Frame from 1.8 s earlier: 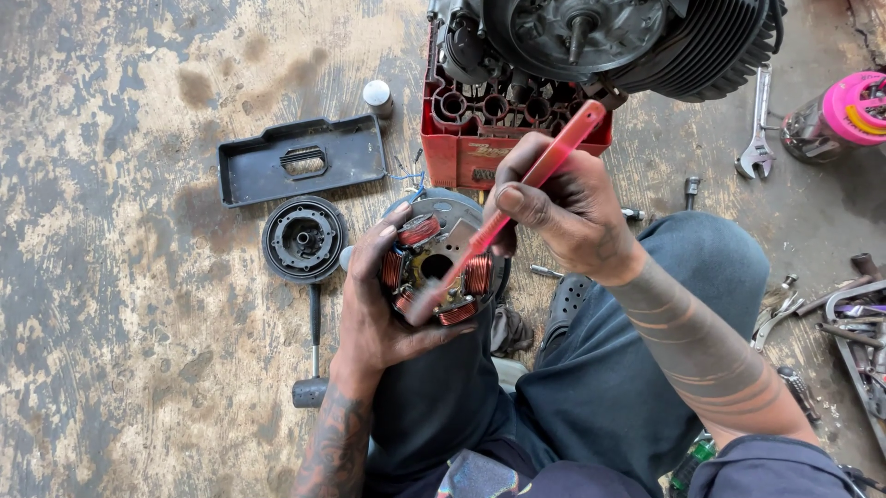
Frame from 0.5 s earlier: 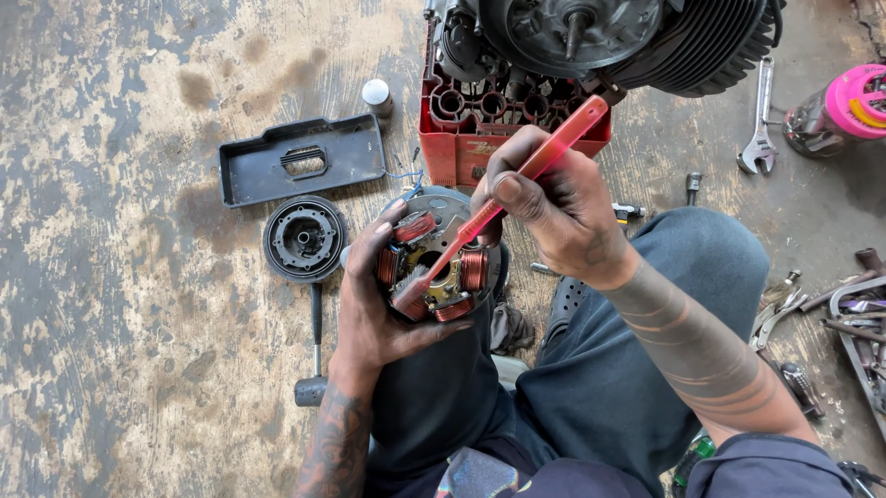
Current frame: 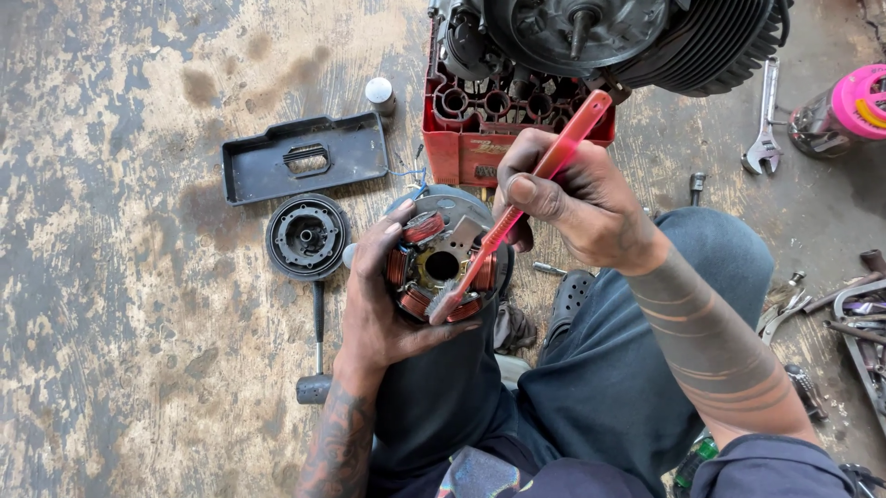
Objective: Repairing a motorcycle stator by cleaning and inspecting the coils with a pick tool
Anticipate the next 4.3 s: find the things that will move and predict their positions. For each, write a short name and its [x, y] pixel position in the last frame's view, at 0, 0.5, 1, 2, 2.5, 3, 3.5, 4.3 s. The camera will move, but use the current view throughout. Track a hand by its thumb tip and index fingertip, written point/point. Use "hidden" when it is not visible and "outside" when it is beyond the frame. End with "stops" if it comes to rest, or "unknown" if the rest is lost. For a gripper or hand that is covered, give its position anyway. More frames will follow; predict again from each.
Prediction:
red toothbrush: [518, 208] [546, 205] [563, 160] [537, 149] [546, 127] [523, 155] [549, 116] [543, 118]
right hand: [515, 182]/[506, 199] [545, 184]/[531, 196] [567, 125]/[561, 149] [551, 109]/[546, 123] [569, 96]/[555, 115] [540, 118]/[532, 140] [567, 74]/[553, 102] [556, 79]/[545, 104]

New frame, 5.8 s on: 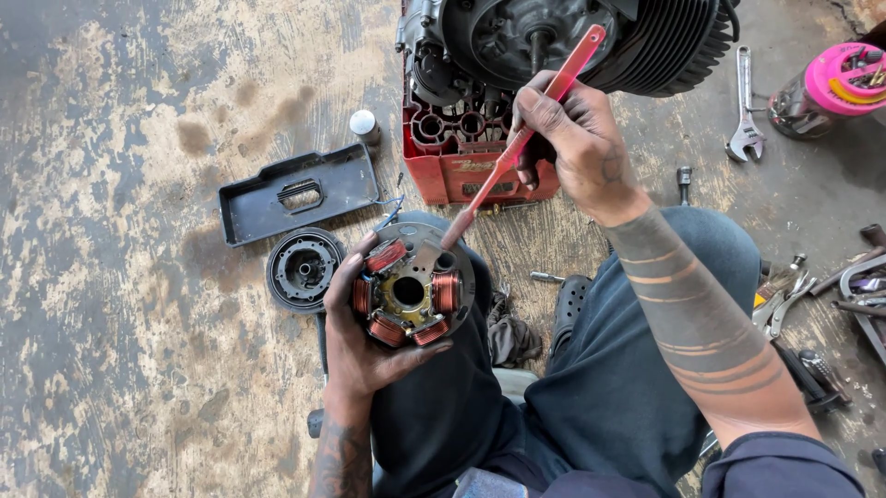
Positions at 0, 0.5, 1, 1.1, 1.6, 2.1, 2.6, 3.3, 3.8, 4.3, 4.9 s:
red toothbrush: [523, 137] [517, 135] [518, 152] [519, 157] [489, 217] [490, 222] [516, 178] [493, 217] [525, 175] [504, 213] [517, 191]
right hand: [524, 96]/[519, 125] [524, 93]/[516, 119] [515, 108]/[513, 140] [513, 114]/[516, 143] [483, 192]/[483, 208] [479, 204]/[475, 216] [504, 160]/[502, 168] [485, 198]/[486, 213] [513, 165]/[517, 177] [495, 198]/[499, 210] [503, 180]/[506, 194]

